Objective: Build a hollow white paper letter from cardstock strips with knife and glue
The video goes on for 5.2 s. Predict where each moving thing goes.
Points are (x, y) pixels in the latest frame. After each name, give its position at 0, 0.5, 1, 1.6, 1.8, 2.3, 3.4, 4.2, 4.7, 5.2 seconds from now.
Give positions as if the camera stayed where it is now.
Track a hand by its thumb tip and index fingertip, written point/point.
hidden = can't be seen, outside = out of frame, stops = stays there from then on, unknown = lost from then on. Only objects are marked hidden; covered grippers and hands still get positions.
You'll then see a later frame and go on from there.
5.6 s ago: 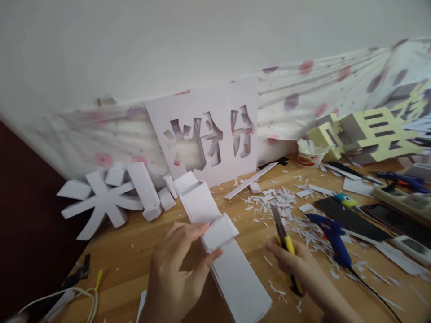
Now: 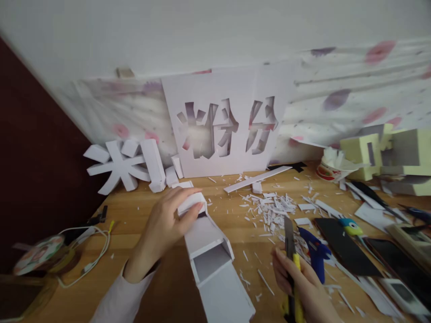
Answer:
yellow and black utility knife: (293, 266) (281, 254) (262, 236) (259, 220) (259, 217) (250, 212) (245, 222) (250, 206) (238, 226) (247, 230)
hollow white paper letter with open ends: (213, 265) (217, 244) (216, 228) (217, 226) (221, 228) (223, 226) (217, 224) (203, 221) stops
left hand: (198, 200)/(202, 194) (188, 193)/(192, 183) (214, 224)/(211, 198) (214, 216)/(212, 191) (216, 214)/(215, 191) (218, 200)/(219, 183) (214, 208)/(211, 190) (192, 212)/(200, 195) (193, 207)/(200, 194) (195, 207)/(202, 194)
right hand: (275, 249)/(273, 261) (255, 252)/(253, 251) (261, 233)/(249, 243) (254, 221)/(252, 227) (255, 217)/(252, 226) (240, 211)/(247, 218) (237, 219)/(242, 229) (239, 203)/(250, 217) (222, 229)/(239, 236) (236, 228)/(248, 238)

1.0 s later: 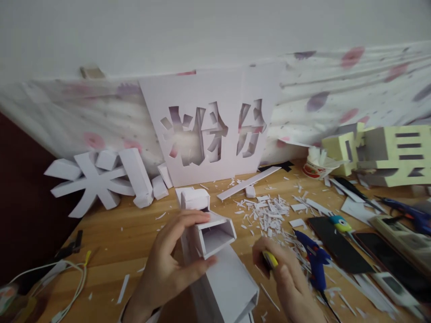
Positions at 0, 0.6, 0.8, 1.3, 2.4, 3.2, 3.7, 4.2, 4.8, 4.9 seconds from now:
yellow and black utility knife: (269, 260) (263, 241) (263, 239) (252, 233) (249, 248) (252, 225) (242, 256) (252, 261) (248, 250) (248, 248)
hollow white paper letter with open ends: (217, 262) (218, 259) (222, 262) (225, 258) (218, 258) (200, 259) (204, 258) (204, 256) (205, 259) (205, 260)
left hand: (213, 255)/(206, 222) (212, 243)/(207, 215) (214, 242)/(211, 214) (215, 223)/(214, 202) (212, 239)/(206, 211) (186, 252)/(194, 219) (187, 241)/(193, 216) (189, 243)/(195, 217) stops
right hand: (269, 262)/(253, 267) (259, 249)/(254, 247) (260, 243)/(254, 247) (243, 237)/(248, 237) (242, 251)/(244, 252) (241, 227)/(252, 236) (225, 271)/(242, 264) (242, 266)/(253, 264) (231, 260)/(249, 257) (233, 256)/(248, 254)

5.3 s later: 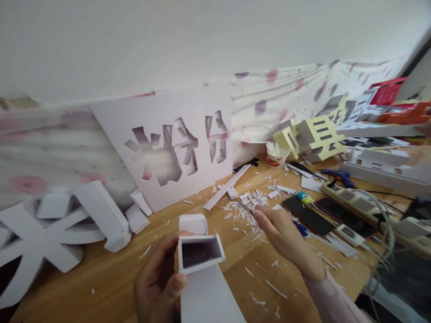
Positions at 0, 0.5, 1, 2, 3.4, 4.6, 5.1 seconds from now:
yellow and black utility knife: (256, 214) (245, 256) (249, 245) (250, 245) (254, 262) (255, 256) (257, 235)
hollow white paper letter with open ends: (205, 278) (212, 284) (213, 281) (218, 285) (216, 284) (217, 287) (220, 292)
left hand: (185, 264)/(185, 235) (190, 271)/(190, 236) (192, 269)/(192, 236) (199, 271)/(195, 236) (196, 276)/(196, 240) (194, 279)/(195, 239) (200, 278)/(197, 241)
right hand: (248, 213)/(261, 230) (231, 263)/(252, 259) (242, 244)/(257, 254) (241, 245)/(254, 248) (247, 272)/(263, 274) (245, 263)/(262, 266) (246, 229)/(266, 247)

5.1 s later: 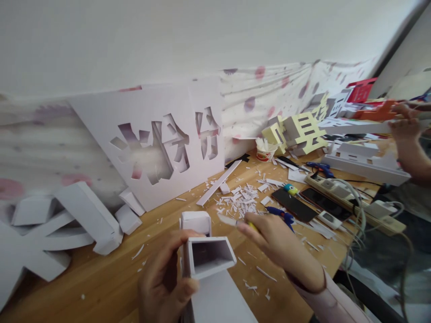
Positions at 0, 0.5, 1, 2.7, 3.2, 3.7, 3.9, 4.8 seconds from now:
yellow and black utility knife: (248, 226) (255, 235) (240, 251) (212, 190) (212, 192) (211, 194) (216, 202) (145, 216)
hollow white paper letter with open ends: (213, 280) (203, 276) (175, 316) hidden outside outside outside outside
long white cardstock strip: (220, 182) (220, 182) (220, 182) (221, 182) (219, 180) (218, 178) (205, 186) (94, 219)
left hand: (193, 269)/(191, 236) (180, 257)/(180, 230) (175, 259)/(195, 227) unknown
right hand: (237, 221)/(256, 237) (250, 245)/(246, 252) (212, 272)/(208, 238) (208, 195)/(211, 193) unknown

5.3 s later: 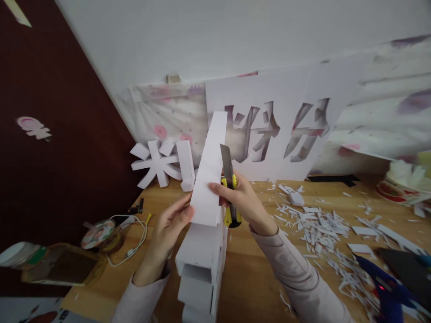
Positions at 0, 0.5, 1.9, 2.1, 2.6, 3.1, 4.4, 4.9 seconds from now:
yellow and black utility knife: (230, 187) (230, 190) (239, 186) (241, 184) (233, 178) (240, 188) (231, 183) (233, 177)
hollow white paper letter with open ends: (202, 256) (204, 253) (205, 265) (207, 258) (195, 257) (183, 264) (201, 246) (206, 247)
long white cardstock strip: (210, 169) (213, 174) (215, 167) (215, 168) (204, 171) (210, 174) (215, 160) (220, 158)
left hand: (195, 204)/(198, 192) (199, 207)/(193, 194) (211, 218)/(205, 188) (211, 226)/(201, 188) (204, 240)/(195, 192) (186, 229)/(193, 193) (196, 209)/(197, 192) unknown
right hand: (207, 184)/(220, 183) (210, 187)/(217, 183) (219, 179)/(223, 176) (220, 179)/(223, 175) (212, 181)/(219, 175) (217, 188)/(223, 180) (213, 180)/(218, 179) (218, 181)/(219, 175)

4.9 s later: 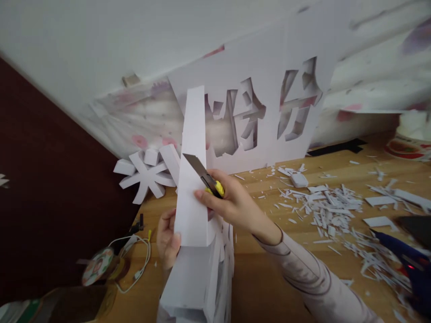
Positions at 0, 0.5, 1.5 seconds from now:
yellow and black utility knife: (213, 185) (213, 194) (234, 198)
hollow white paper letter with open ends: (193, 281) (201, 277) (200, 298)
long white cardstock strip: (193, 166) (195, 182) (209, 149)
right hand: (195, 195)/(197, 185) (194, 201)/(203, 201) (203, 189)/(219, 214)

